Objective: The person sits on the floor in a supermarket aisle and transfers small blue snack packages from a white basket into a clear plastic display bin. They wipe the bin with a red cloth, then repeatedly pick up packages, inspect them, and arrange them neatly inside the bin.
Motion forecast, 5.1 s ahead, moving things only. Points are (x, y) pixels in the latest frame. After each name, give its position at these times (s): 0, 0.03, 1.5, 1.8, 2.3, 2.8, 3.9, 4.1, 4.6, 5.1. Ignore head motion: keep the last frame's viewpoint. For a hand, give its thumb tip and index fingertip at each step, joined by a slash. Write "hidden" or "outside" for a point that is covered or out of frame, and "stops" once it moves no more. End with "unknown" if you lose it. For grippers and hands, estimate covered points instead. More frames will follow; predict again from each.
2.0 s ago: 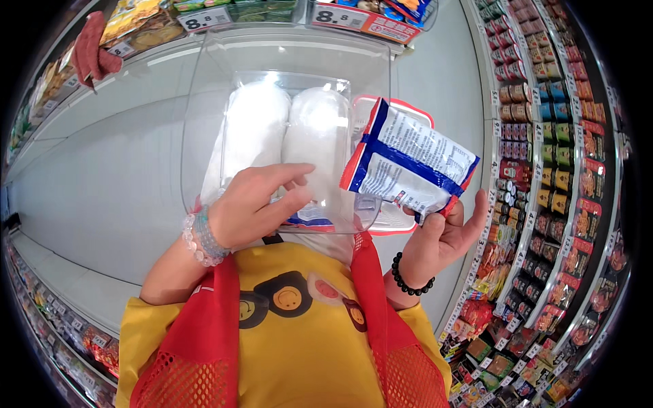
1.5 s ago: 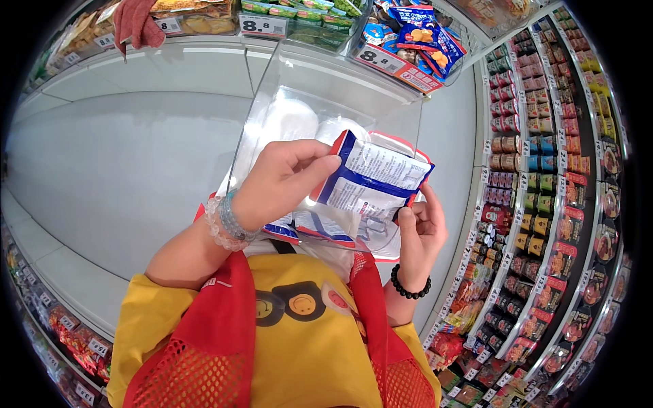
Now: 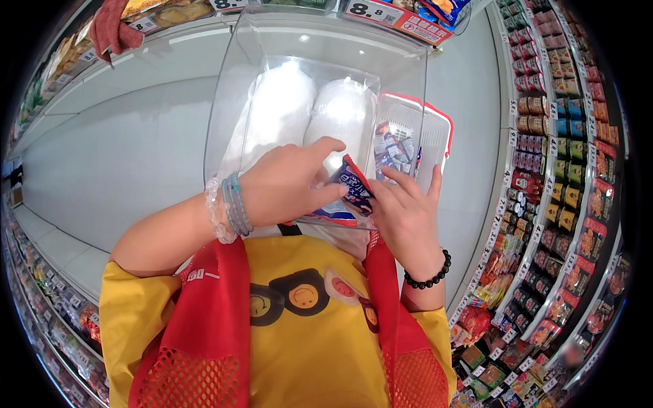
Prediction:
clear plastic display bin: (319, 122) (319, 123) (317, 121) (317, 123) (316, 121) (318, 121) (312, 102) (306, 103) stops
blue snack packet: (332, 212) (332, 212) (332, 212) (247, 176) (265, 196) (259, 184) (271, 176) (270, 175) (254, 177) (244, 182)
blue snack packet: (352, 187) (350, 186) (325, 204) (316, 205) (303, 201) (302, 202) (324, 210) (323, 213) (320, 215) (327, 214)
bunch of blue snack packets: (375, 174) (375, 174) (375, 174) (375, 174) (375, 174) (375, 174) (375, 174) (375, 174) (380, 173) (389, 167)
left hand: (340, 192)/(339, 153) (333, 200)/(334, 165) (296, 224)/(298, 205) (287, 235)/(292, 189) (268, 236)/(258, 197) (275, 229)/(266, 209) (328, 237)/(318, 202) (333, 233)/(321, 201) (328, 231)/(320, 200) (326, 231)/(319, 198)
right hand: (380, 203)/(375, 184) (381, 204)/(376, 186) (349, 219)/(343, 194) (328, 234)/(333, 194) (328, 228)/(314, 204) (328, 228)/(312, 196) (393, 201)/(399, 199) (394, 198)/(392, 203) (387, 182)/(387, 181) (394, 173)/(392, 175)

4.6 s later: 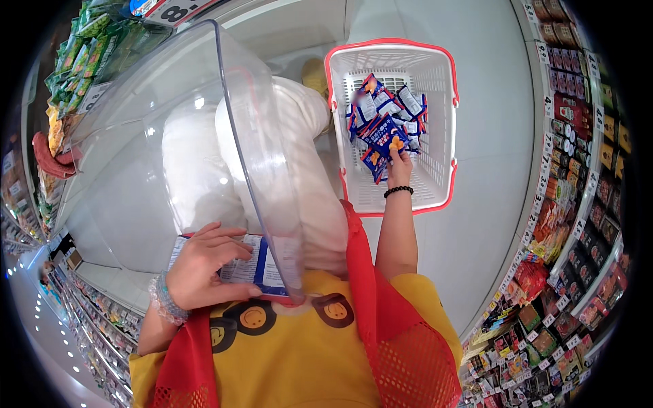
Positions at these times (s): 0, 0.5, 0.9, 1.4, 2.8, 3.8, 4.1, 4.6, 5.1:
clear plastic display bin: (184, 168) (190, 163) (204, 173) (141, 204) (172, 190) (190, 176) (182, 194) (195, 194) (186, 189)
blue snack packet: (187, 252) (188, 252) (190, 244) (161, 275) hidden hidden hidden (195, 287) (193, 279)
blue snack packet: (259, 265) (265, 263) (270, 259) (243, 262) (243, 262) (242, 260) (229, 265) stops
bunch of blue snack packets: (386, 136) (394, 128) (452, 162) (274, 177) (231, 154) (237, 181) (212, 179) (205, 175) (200, 177)
blue snack packet: hidden hidden (421, 158) (197, 231) (220, 261) (220, 261) (220, 261) (231, 257) (197, 231)
left hand: (255, 294)/(245, 260) (253, 294)/(245, 257) (259, 296)/(256, 238) (172, 282)/(201, 219) (223, 289)/(204, 255) (234, 287)/(222, 277) (215, 274)/(199, 251) (216, 270)/(197, 246) (214, 274)/(192, 241)
right hand: (394, 148)/(395, 146) (397, 136)/(397, 139) (448, 248)/(469, 206) (263, 269)/(260, 273) (191, 215)/(209, 173) (176, 213)/(185, 180) (159, 207)/(180, 179) (262, 235)/(278, 228) (209, 191)/(224, 191)

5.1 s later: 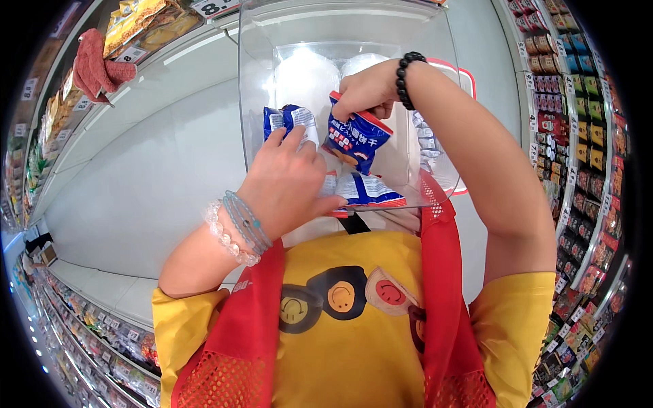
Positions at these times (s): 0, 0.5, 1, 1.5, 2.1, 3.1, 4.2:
clear plastic display bin: (342, 102) (345, 101) (343, 111) (324, 102) (303, 101) (310, 108) (347, 98)
bunch of blue snack packets: (290, 126) (291, 131) (268, 123) (252, 132) (246, 134) (248, 139) (277, 133)
blue snack packet: (356, 136) (341, 151) (315, 116) (313, 135) (297, 147) (303, 143) (305, 127)
blue snack packet: hidden hidden hidden hidden (404, 153) (407, 168) (358, 98)
left hand: (335, 202)/(315, 163) (330, 196)/(316, 166) (333, 174)/(324, 164) (314, 165)/(307, 167) (318, 218)/(307, 170) (325, 211)/(312, 168) (347, 199)/(330, 153)
right hand: (342, 119)/(363, 120) (327, 112)/(336, 117) (329, 59)/(314, 51) (405, 142)/(405, 140) (401, 157)/(410, 156) (408, 165)/(408, 169) (411, 141)/(384, 123)

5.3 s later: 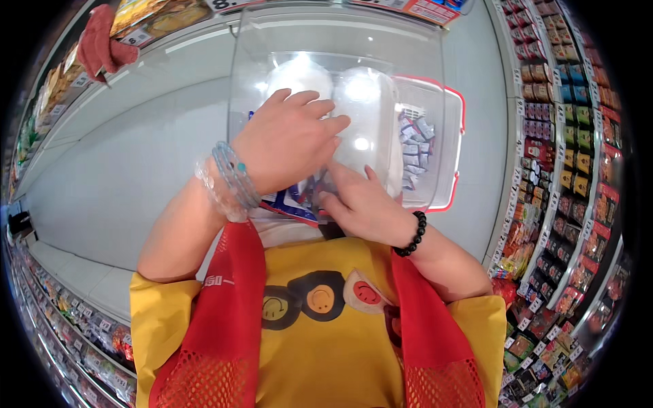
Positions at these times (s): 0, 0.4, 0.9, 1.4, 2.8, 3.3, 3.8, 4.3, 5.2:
clear plastic display bin: (337, 112) (330, 113) (314, 104) (316, 103) (342, 101) (337, 99) (338, 107) stops
bunch of blue snack packets: (264, 130) (263, 129) (266, 117) (268, 118) (262, 128) stops
blue snack packet: (318, 184) (325, 147) (321, 143) (325, 142) (295, 130) (291, 128) hidden hidden hidden
bunch of blue snack packets: hidden hidden (411, 155) (416, 153) (344, 110) (352, 108) (358, 124) (360, 146) (357, 154)
left hand: (322, 149)/(325, 135) (314, 166)/(311, 154) (314, 160)/(314, 148) (314, 160)/(316, 147) (336, 174)/(332, 162) (335, 172)/(334, 165) (331, 141)/(350, 112) (324, 143)/(351, 131) (332, 146)/(374, 116)
right hand: (330, 192)/(328, 155) (484, 161)/(473, 149) (408, 159)/(423, 155) (417, 166)/(420, 160) (365, 132)/(364, 129) (371, 143)/(363, 132) (366, 177)/(362, 163) (360, 208)/(351, 196) (366, 135)/(372, 114)

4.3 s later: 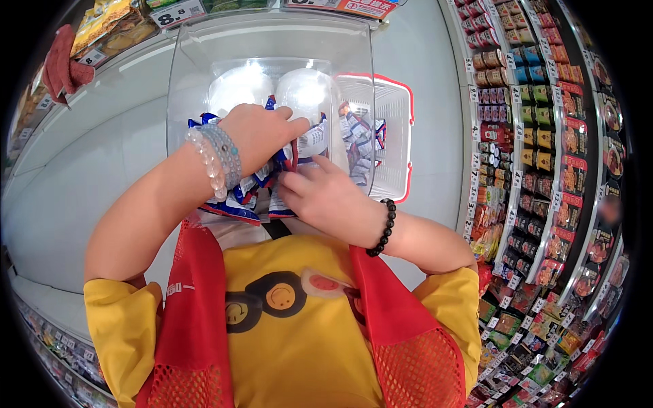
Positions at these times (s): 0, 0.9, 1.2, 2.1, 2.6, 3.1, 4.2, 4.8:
clear plastic display bin: (271, 110) (272, 107) (273, 111) (271, 111) (270, 116) (270, 117) (268, 106) (256, 104)
blue snack packet: (282, 206) (282, 206) (282, 206) (282, 206) (275, 202) (290, 190) stops
bunch of blue snack packets: (202, 125) (202, 125) (202, 125) (202, 125) (202, 125) (202, 125) (224, 122) (221, 108)
bunch of blue snack packets: (298, 143) (295, 151) (297, 149) (293, 161) (290, 164) (283, 156) (276, 139) (265, 140)
left hand: (263, 145)/(288, 129) (269, 146)/(309, 112) (294, 126)/(323, 97) (286, 137)/(302, 135) (272, 135)/(291, 134) (254, 122)/(257, 103) (303, 169)/(292, 155) (300, 158)/(303, 140)
right hand: (305, 204)/(294, 193) (303, 132)/(310, 111) (306, 132)/(321, 118) (315, 188)/(313, 161) (291, 219)/(287, 206) (303, 141)/(297, 133) (403, 151)/(390, 143) (366, 137)/(371, 138)

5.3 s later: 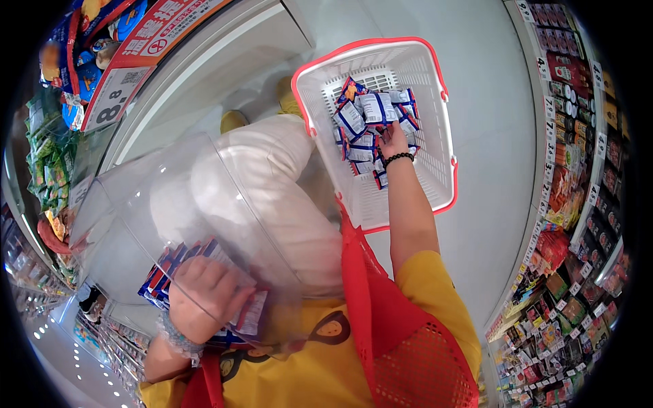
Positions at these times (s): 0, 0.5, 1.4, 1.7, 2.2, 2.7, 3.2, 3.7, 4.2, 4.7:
clear plastic display bin: (184, 240) (183, 246) (180, 241) (180, 270) (164, 305) stops
bunch of blue snack packets: (156, 279) (155, 282) (159, 284) (162, 303) stops
bunch of blue snack packets: (217, 261) (214, 263) (226, 271) (228, 306) (170, 319) (170, 319) (170, 319) (198, 308) (225, 296) (238, 288)
bunch of blue snack packets: (377, 108) (355, 94) (421, 212) (457, 342) (233, 386) (160, 334) (164, 337) (155, 346) (226, 277) (245, 285)
blue snack packet: hidden hidden (371, 244) (397, 342) (291, 391) (258, 338) (191, 343) (198, 383) (230, 275) (246, 280)
left hand: (244, 291)/(238, 278) (242, 291)/(235, 276) (238, 284)/(232, 273) (218, 290)/(221, 280) (193, 402)/(219, 376) (165, 354)/(151, 318) (157, 357)/(159, 329) (176, 369)/(125, 325) (211, 280)/(199, 260) (226, 264)/(221, 249)
right hand: (394, 120)/(389, 121) (367, 111)/(365, 115) (426, 243)/(420, 241) (432, 353)/(462, 353) (302, 398)/(289, 399) (314, 404)/(283, 375) (239, 358)/(226, 356) (188, 396)/(129, 407) (236, 270)/(188, 254) (267, 306)/(241, 289)

